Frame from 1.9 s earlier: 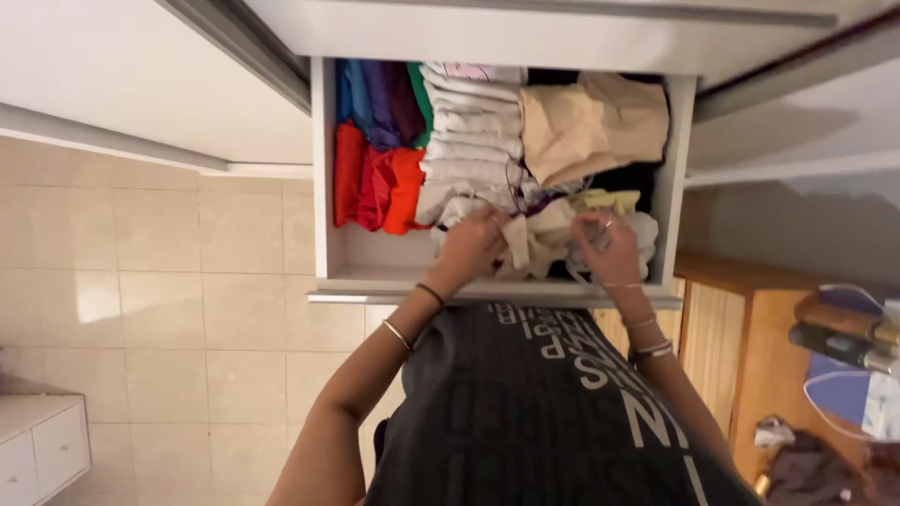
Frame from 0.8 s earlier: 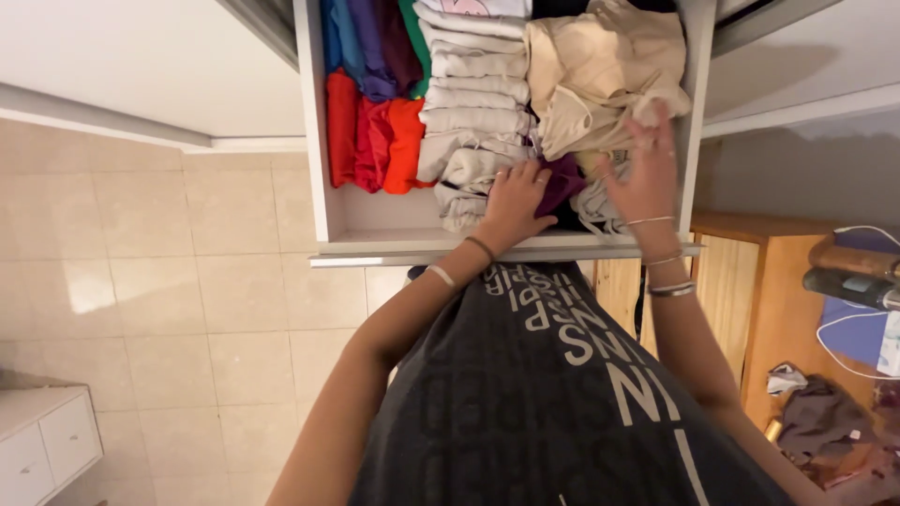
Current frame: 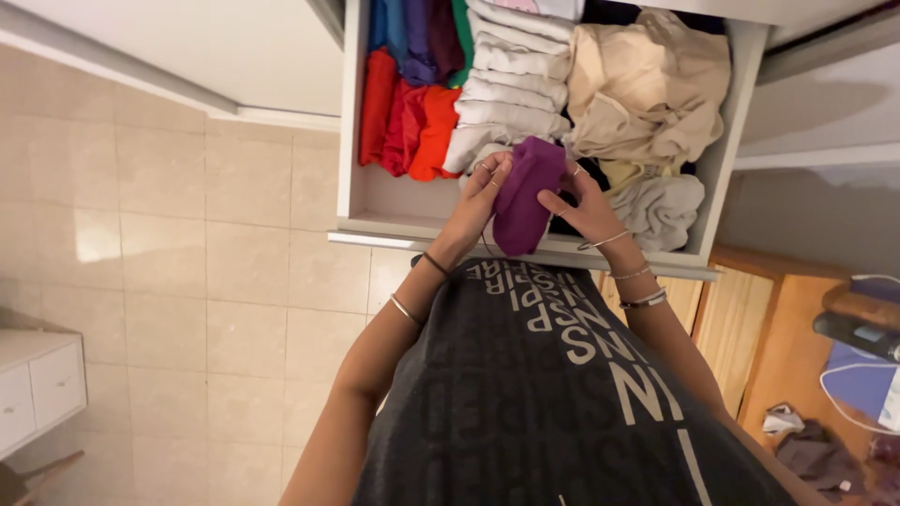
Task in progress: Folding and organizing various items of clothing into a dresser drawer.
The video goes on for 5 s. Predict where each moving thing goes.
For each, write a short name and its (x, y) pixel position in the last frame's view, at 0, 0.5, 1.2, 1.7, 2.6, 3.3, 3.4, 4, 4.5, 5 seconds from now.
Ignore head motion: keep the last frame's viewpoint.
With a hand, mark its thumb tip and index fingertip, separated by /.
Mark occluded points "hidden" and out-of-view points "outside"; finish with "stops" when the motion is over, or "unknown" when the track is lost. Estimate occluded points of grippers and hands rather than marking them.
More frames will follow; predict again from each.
magenta top: (527, 195) (500, 190) (499, 190) (554, 189) (580, 203) (626, 185) stops
folded violet and maroon garments: (429, 42) (429, 42) (429, 42) (429, 42) (440, 77) (553, 190) (553, 190) (553, 190) (553, 190) (561, 173)
folded green garment: (461, 41) (461, 41) (461, 41) (461, 41) (461, 41) (436, 9) (435, 8) (398, 29) (399, 34) (411, 31)
left hand: (504, 166)/(518, 157) (474, 157)/(505, 158) (473, 159)/(496, 151) (459, 52)/(432, 31) (444, 82)/(407, 60) (461, 56)/(463, 48) (465, 52)/(462, 47) (423, 49)/(426, 12) (432, 39)/(429, 2) (568, 206)/(535, 166)
right hand: (542, 196)/(547, 155) (534, 191)/(529, 164) (541, 189)/(534, 159) (570, 185)/(569, 175) (599, 184)/(597, 179) (641, 182)/(644, 181) (642, 182)/(645, 184) (640, 180)/(641, 185) (640, 187)/(652, 180) (559, 190)/(592, 158)

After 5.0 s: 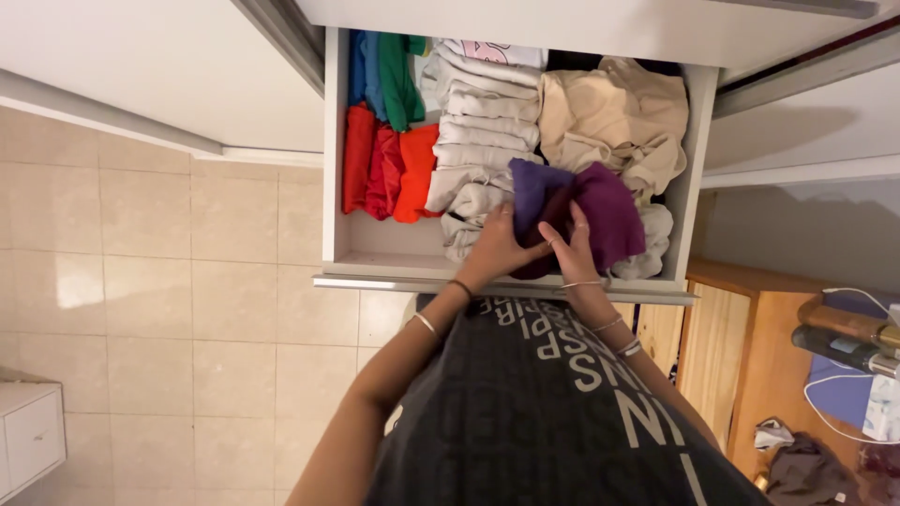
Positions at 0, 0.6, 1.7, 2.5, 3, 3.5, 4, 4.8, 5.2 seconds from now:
magenta top: (609, 214) (609, 214) (609, 214) (601, 236) (582, 227) stops
folded violet and maroon garments: (541, 208) (427, 82) (423, 112) (426, 98) stops
left hand: (550, 243)/(516, 204) (445, 115)/(402, 71) (409, 50)/(403, 50) (597, 208)/(621, 179) (497, 245)/(502, 230) (492, 254)/(492, 239) (485, 271)/(478, 270) (501, 287)/(495, 268) (579, 244)/(606, 205)
right hand: (541, 227)/(571, 195) (455, 114)/(453, 95) (410, 88)/(425, 77) (612, 232)/(636, 215) (549, 272)/(547, 263) (524, 266)/(520, 251) (518, 267)/(511, 256) (525, 298)/(518, 274) (573, 305)/(575, 263)

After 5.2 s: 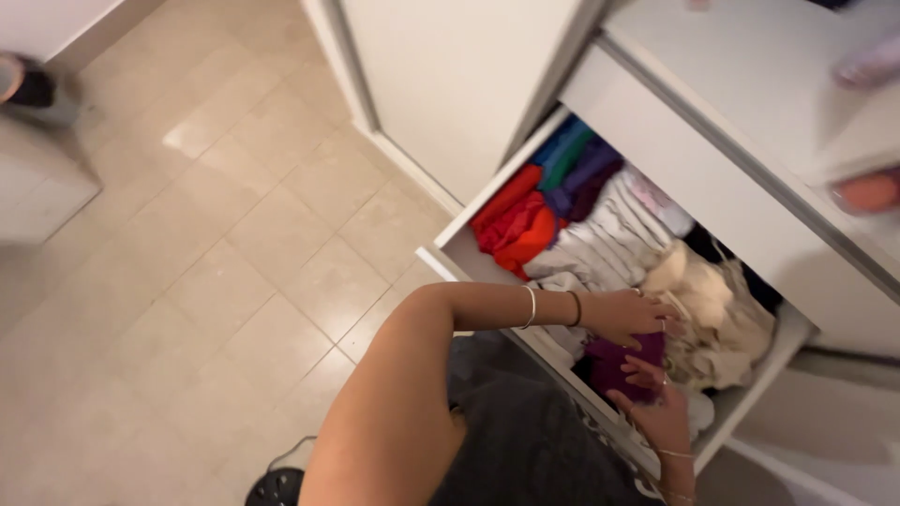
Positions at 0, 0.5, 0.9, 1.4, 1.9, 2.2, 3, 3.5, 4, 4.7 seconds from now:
magenta top: (626, 360) (628, 349) (662, 350) (652, 364) (669, 369) (693, 335) (607, 271) (577, 254) (641, 226) (635, 305)
left hand: (637, 347)/(680, 328) (658, 348)/(665, 341) (686, 340)/(692, 336) (692, 357)/(706, 323) (689, 365)/(656, 342) (726, 334)/(712, 311) (717, 235)/(692, 242) (596, 142)/(546, 140) (556, 186)/(538, 146) (554, 114)/(541, 117)
right hand: (610, 390)/(630, 357) (598, 382)/(603, 356) (662, 341)/(737, 333) (683, 363)/(683, 352) (745, 355)/(733, 356) (720, 348)/(737, 333) (632, 319)/(632, 311) (687, 350)/(718, 346) (780, 291)/(803, 293) (756, 401)/(789, 435)

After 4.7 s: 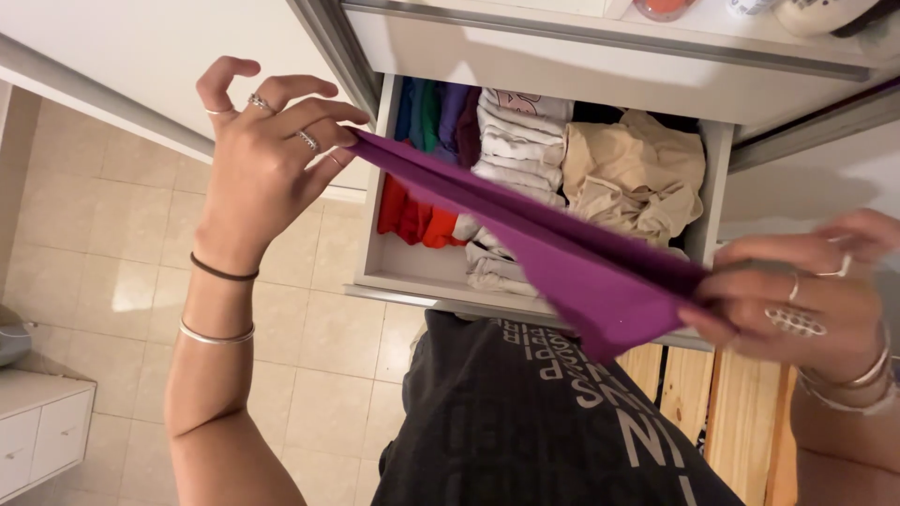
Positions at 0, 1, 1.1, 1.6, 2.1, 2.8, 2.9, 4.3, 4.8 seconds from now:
magenta top: (555, 253) (554, 183) (546, 198) (533, 178) (535, 178) (547, 219) (542, 217) (526, 215) (505, 233)
left hand: (355, 142)/(344, 151) (513, 175)/(516, 174) (537, 186)/(537, 178) (541, 191)/(535, 171) (510, 184)/(519, 170) (522, 231)/(527, 225) (513, 223)/(520, 220) (511, 231)/(493, 197) (487, 220)/(496, 205)
right hand: (682, 300)/(725, 315) (573, 156)/(604, 141) (554, 170)/(579, 157) (554, 204)/(550, 176) (557, 201)/(593, 148) (576, 201)/(567, 188) (573, 205)/(564, 190) (537, 204)/(536, 196) (527, 218)/(514, 204)

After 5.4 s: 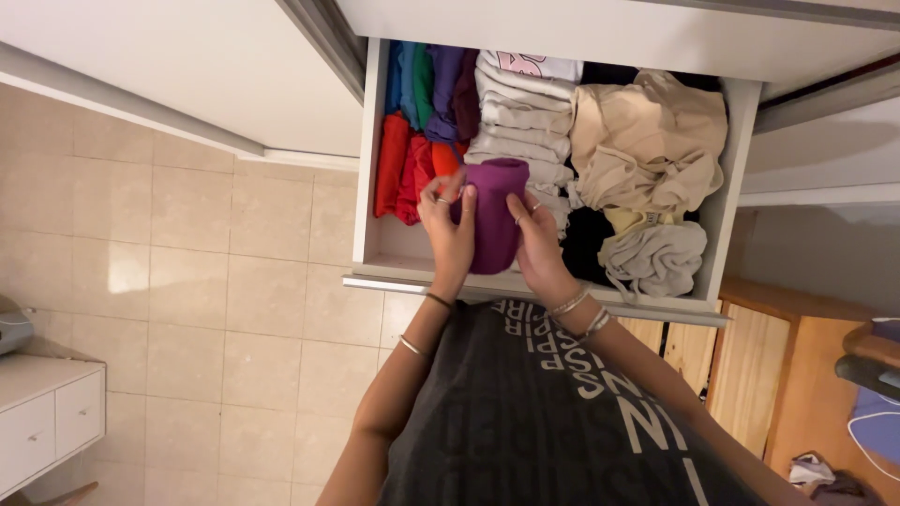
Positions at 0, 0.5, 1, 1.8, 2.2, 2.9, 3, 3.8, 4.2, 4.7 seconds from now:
magenta top: (491, 212) (484, 146) (437, 111) (448, 123) (427, 147) (391, 176) (391, 178) (470, 100) (471, 102) (464, 107)
left hand: (471, 191)/(462, 173) (479, 161)/(437, 129) (456, 122)/(401, 102) (431, 97)/(449, 107) (404, 133)/(427, 138) (367, 160)/(390, 166) (367, 161)/(391, 168) (457, 64)/(458, 85) (460, 69)/(458, 88) (446, 72)/(447, 91)
right hand: (513, 198)/(501, 184) (507, 135)/(499, 125) (458, 108)/(438, 109) (465, 106)/(448, 109) (462, 137)/(457, 138) (449, 115)/(469, 91) (448, 106)/(471, 83) (446, 141)/(446, 130) (462, 131)/(459, 119) (508, 92)/(468, 93)

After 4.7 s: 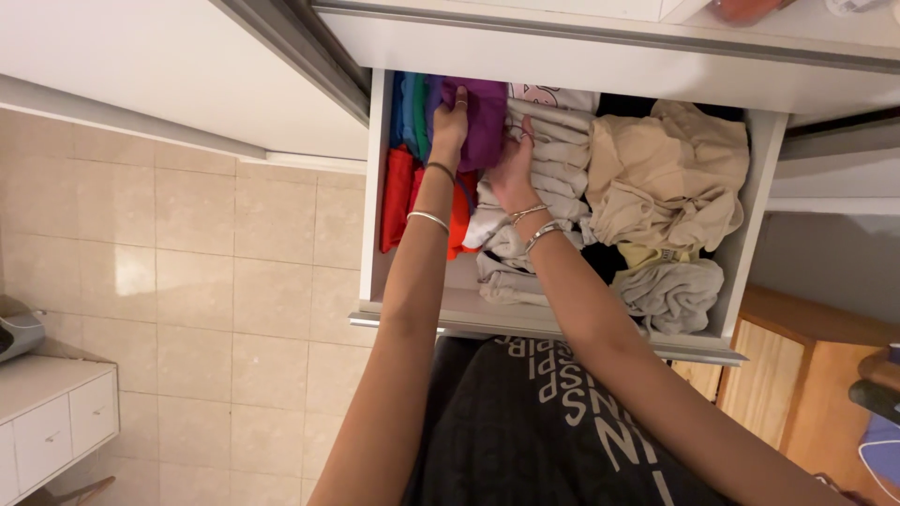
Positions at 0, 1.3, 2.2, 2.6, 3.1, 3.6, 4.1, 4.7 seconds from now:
magenta top: (480, 122) (475, 95) hidden hidden (466, 122) (488, 124) stops
left hand: (461, 86)/(461, 103) (486, 83)/(465, 90) (480, 86)/(481, 66) (488, 78)/(489, 55) (473, 90)/(474, 84) (456, 114)/(476, 90) (481, 304)/(485, 297) (488, 314)/(483, 310)
right hand: (528, 114)/(485, 112) (452, 147)/(461, 124) (453, 141)/(468, 119) (459, 142)/(474, 116) (466, 140)/(478, 105) (481, 195)/(485, 165) (503, 297)/(495, 278) (497, 313)/(495, 308)

